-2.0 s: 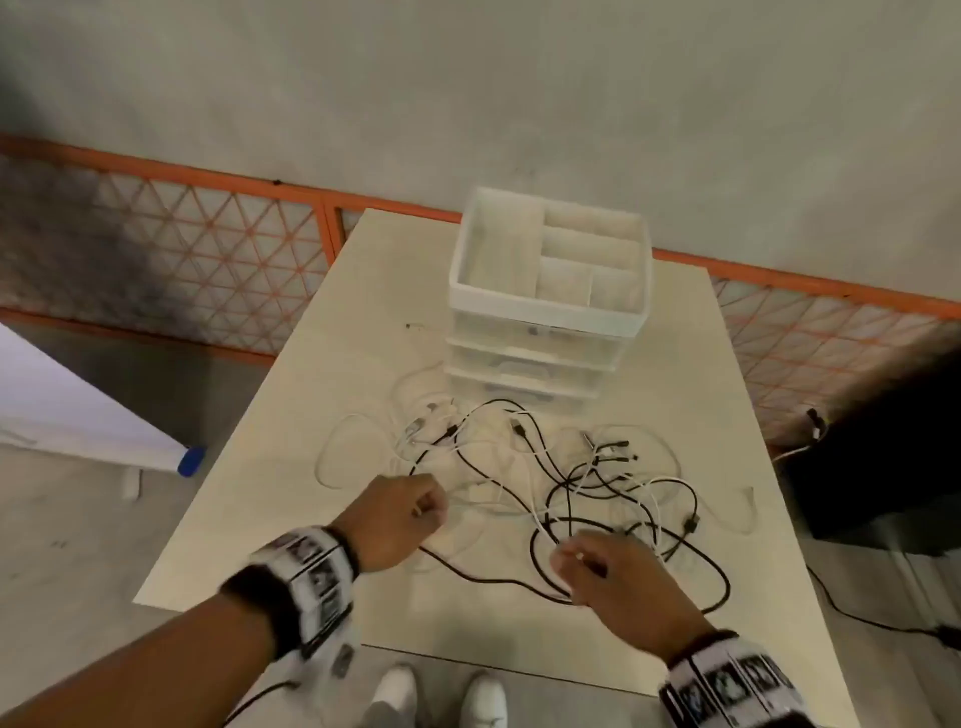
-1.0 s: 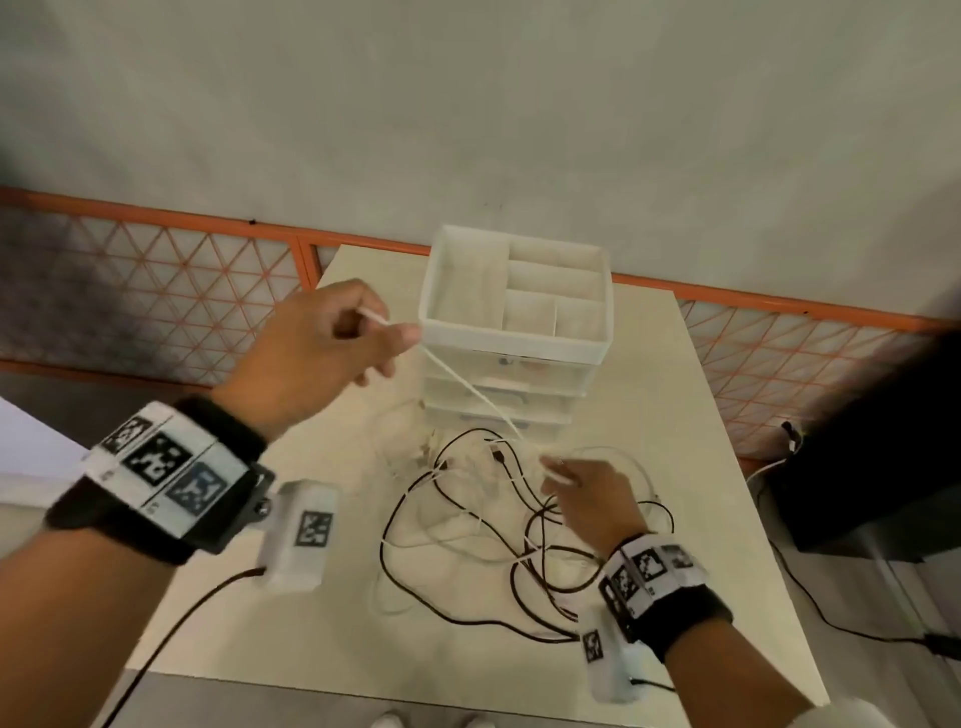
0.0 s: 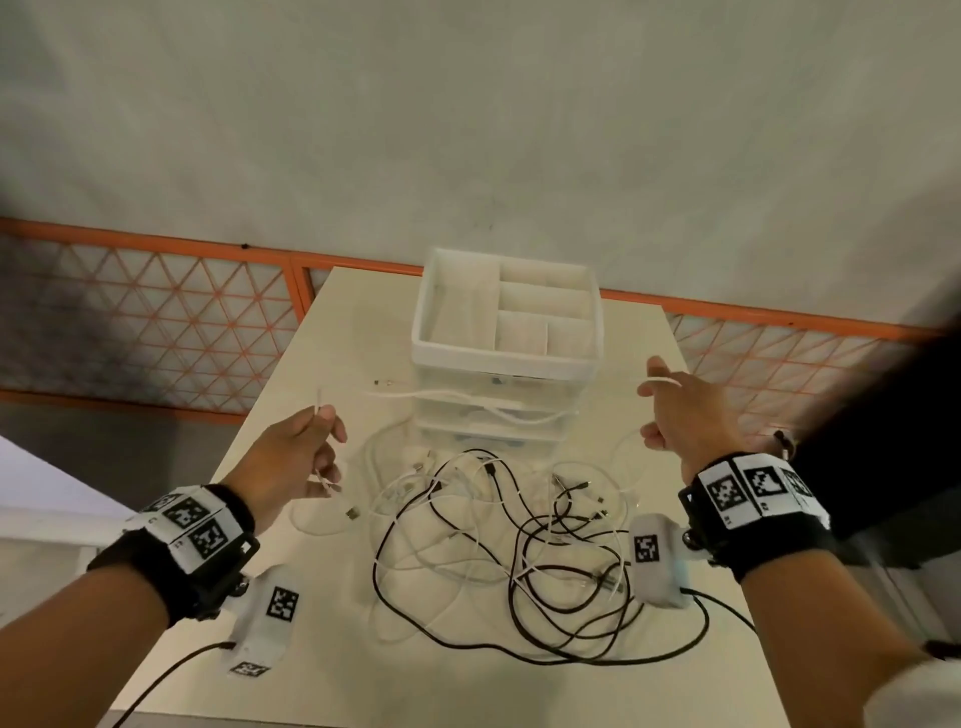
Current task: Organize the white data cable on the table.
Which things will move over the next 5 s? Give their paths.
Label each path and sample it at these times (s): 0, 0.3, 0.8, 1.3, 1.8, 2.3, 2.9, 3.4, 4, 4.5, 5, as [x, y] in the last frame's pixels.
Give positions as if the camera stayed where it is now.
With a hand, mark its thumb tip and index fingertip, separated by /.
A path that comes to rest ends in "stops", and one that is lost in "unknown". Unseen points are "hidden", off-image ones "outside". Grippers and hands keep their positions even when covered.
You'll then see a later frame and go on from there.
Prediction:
white data cable: [488, 408] [509, 402] [481, 443] [499, 475] [485, 404] [469, 422] [533, 464] [528, 397] [527, 416] [538, 426] [543, 474]
left hand: [331, 408]/[344, 441] [387, 415]/[392, 447] [450, 447]/[455, 479] [409, 511]/[426, 531] [465, 394]/[467, 418] [448, 401]/[454, 421] [393, 480]/[396, 498] [509, 412]/[515, 424] [500, 430]/[500, 448] [512, 430]/[518, 446] [451, 508]/[459, 524]
right hand: [650, 358]/[634, 388] [703, 346]/[700, 322] [502, 499]/[498, 434] [585, 507]/[605, 451] [503, 406]/[488, 430] [517, 353]/[507, 354] [702, 332]/[691, 322] [546, 411]/[552, 429] [598, 420]/[593, 428] [579, 470]/[560, 439] [628, 441]/[615, 419]

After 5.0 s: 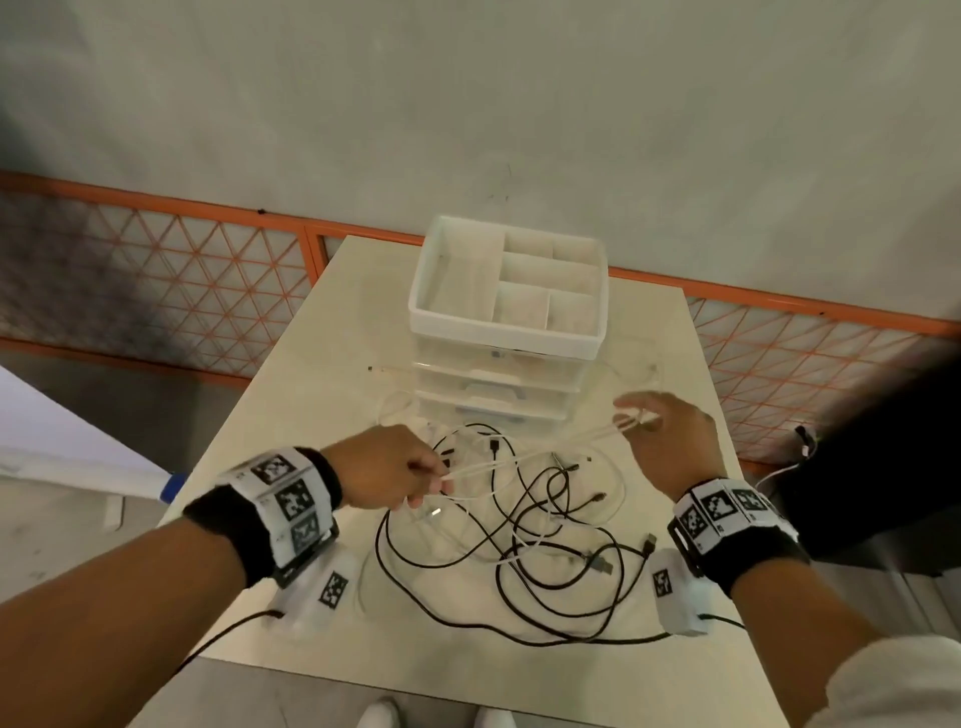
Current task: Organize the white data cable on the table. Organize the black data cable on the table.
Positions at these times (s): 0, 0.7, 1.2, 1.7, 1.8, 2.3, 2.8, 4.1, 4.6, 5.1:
white data cable: [533, 450] [437, 403] [433, 385] [476, 353] [471, 457] [479, 441] [486, 398] [465, 443] [497, 459] [496, 423]
thin black data cable: [510, 510] [475, 452] [479, 358] [514, 366] [516, 383] [548, 383] [511, 454] [511, 468] [531, 369] [537, 363]
left hand: [436, 478]/[444, 495] [402, 415]/[418, 432] [384, 378]/[399, 400] [464, 363]/[484, 380] [509, 386]/[526, 413] [428, 440]/[442, 463] [464, 395]/[477, 423] [427, 464]/[423, 480] [499, 376]/[506, 393] [449, 405]/[452, 422]
right hand: [625, 423]/[613, 400] [498, 448]/[509, 462] [576, 349]/[583, 380] [542, 311]/[512, 364] [566, 289]/[521, 334] [732, 267]/[702, 314] [538, 437]/[558, 376] [549, 530]/[545, 534] [560, 342]/[541, 345] [632, 405]/[666, 397]

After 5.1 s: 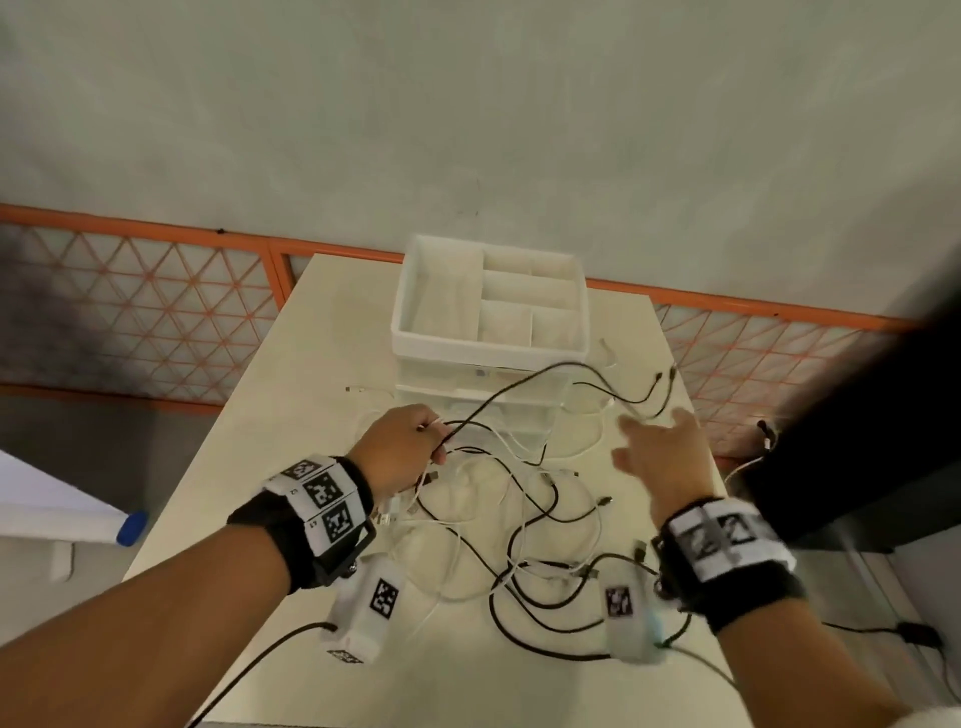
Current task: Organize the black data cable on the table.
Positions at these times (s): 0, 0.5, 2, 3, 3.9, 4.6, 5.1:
white data cable: [488, 443] [487, 443] [488, 447] [502, 462] [516, 433] [519, 393] [486, 398]
thin black data cable: [526, 380] [524, 394] [495, 452] [516, 422] [497, 383] [528, 330] [484, 371]
left hand: [440, 427]/[444, 445] [431, 426]/[436, 454] [483, 434]/[481, 465] [441, 464]/[443, 492] [442, 414]/[452, 440] [507, 371]/[516, 392] [421, 374]/[430, 384]
right hand: [619, 416]/[649, 405] [606, 355]/[594, 367] [466, 466]/[467, 442] [525, 568]/[523, 551] [572, 412]/[563, 405] [553, 402]/[511, 364] [556, 449]/[532, 446]

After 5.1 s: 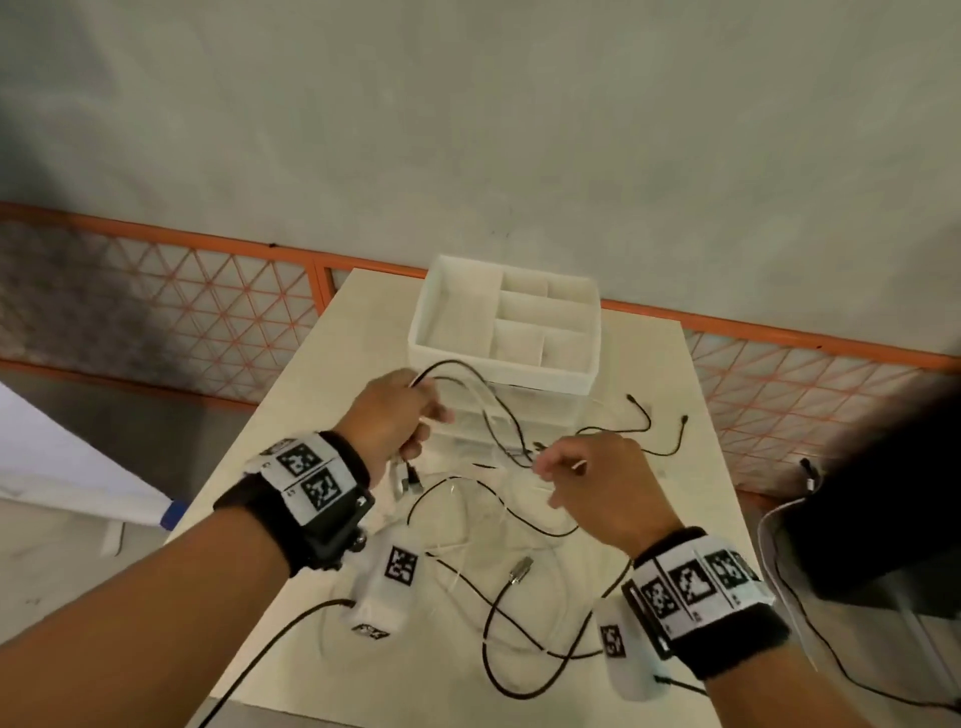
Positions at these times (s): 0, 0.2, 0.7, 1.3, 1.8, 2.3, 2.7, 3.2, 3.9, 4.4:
white data cable: [488, 413] [499, 385] [485, 421] [509, 446] [497, 412] [490, 388] [491, 422] [484, 438] [522, 458] [499, 475]
thin black data cable: [488, 387] [514, 349] [513, 363] [516, 453] [512, 420] [512, 364] [506, 437] [498, 459] [515, 467] [503, 481]
thick black data cable: [548, 645] [546, 490] [515, 447] [566, 397] [553, 391] [502, 413] [558, 382] [537, 472] [519, 473] [506, 487]
left hand: [428, 386]/[435, 396] [492, 368]/[496, 391] [495, 386]/[504, 402] [459, 437]/[456, 460] [449, 373]/[445, 395] [502, 370]/[505, 394] [438, 406]/[443, 429] [409, 395]/[422, 432] [438, 480]/[423, 515] [472, 477]/[483, 493]
right hand: [554, 468]/[530, 464] [508, 413]/[488, 401] [510, 409]/[501, 377] [666, 316]/[684, 293] [694, 385]/[693, 382] [516, 404]/[510, 397] [659, 305]/[651, 324] [642, 461]/[628, 440] [611, 436]/[609, 436] [495, 520]/[490, 477]

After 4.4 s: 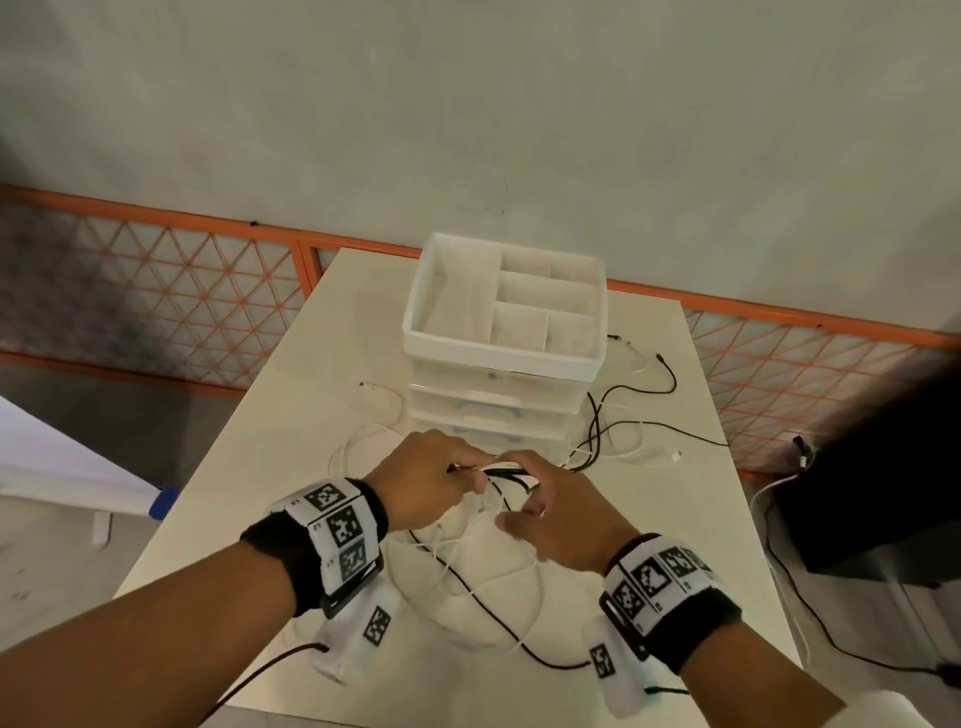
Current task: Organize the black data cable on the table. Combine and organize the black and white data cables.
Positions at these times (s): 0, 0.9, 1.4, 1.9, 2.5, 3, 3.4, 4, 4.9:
white data cable: [503, 468] [478, 456] [506, 399] [518, 398] [495, 417] [529, 397] [477, 436] [460, 503] [494, 483]
thin black data cable: [508, 474] [498, 460] [499, 452] [523, 383] [491, 382] [505, 438] [507, 454] [468, 511] [521, 472]
thick black data cable: [508, 477] [498, 467] [499, 462] [529, 406] [491, 383] [512, 464] [507, 463] [468, 511] [521, 472]
left hand: [475, 472]/[486, 489] [430, 460]/[432, 480] [421, 436]/[428, 456] [491, 382]/[498, 400] [487, 391]/[486, 406] [448, 417]/[458, 437] [490, 434]/[469, 460] [434, 495]/[461, 491] [413, 528]/[412, 533]
right hand: [499, 515]/[493, 470] [492, 532]/[489, 531] [647, 319]/[644, 347] [557, 367]/[547, 385] [501, 423]/[491, 407] [632, 350]/[616, 348] [479, 499]/[481, 404] [464, 543]/[465, 458] [510, 481]/[514, 514]

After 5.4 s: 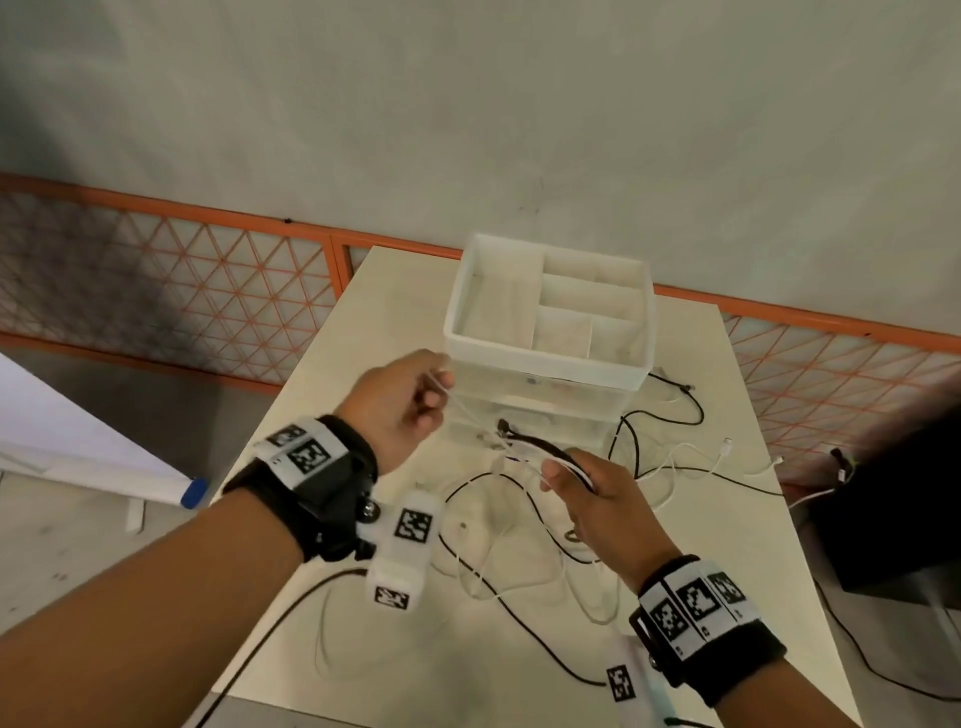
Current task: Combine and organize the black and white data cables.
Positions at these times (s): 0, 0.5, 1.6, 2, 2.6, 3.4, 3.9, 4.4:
white data cable: [495, 435] [536, 445] [568, 463] [604, 397] [642, 390] [611, 413] [630, 337] [557, 416]
thin black data cable: [556, 453] [559, 415] [573, 464] [596, 408] [538, 435] [535, 437] [564, 484] [545, 455]
thick black data cable: [556, 453] [559, 415] [573, 464] [592, 416] [529, 438] [535, 441] [572, 493] [553, 469]
left hand: [448, 365]/[443, 373] [544, 423]/[563, 465] [609, 387]/[570, 448] [540, 297]/[516, 356] [450, 336]/[444, 385] [472, 298]/[482, 337] [500, 406]/[492, 442] [477, 348]/[486, 378]
right hand: [547, 458]/[545, 485] [549, 422]/[523, 436] [544, 460]/[531, 452] [679, 504]/[672, 510] [689, 294]/[727, 219] [692, 364]/[666, 373] [863, 213]/[832, 208] [721, 319]/[710, 322]

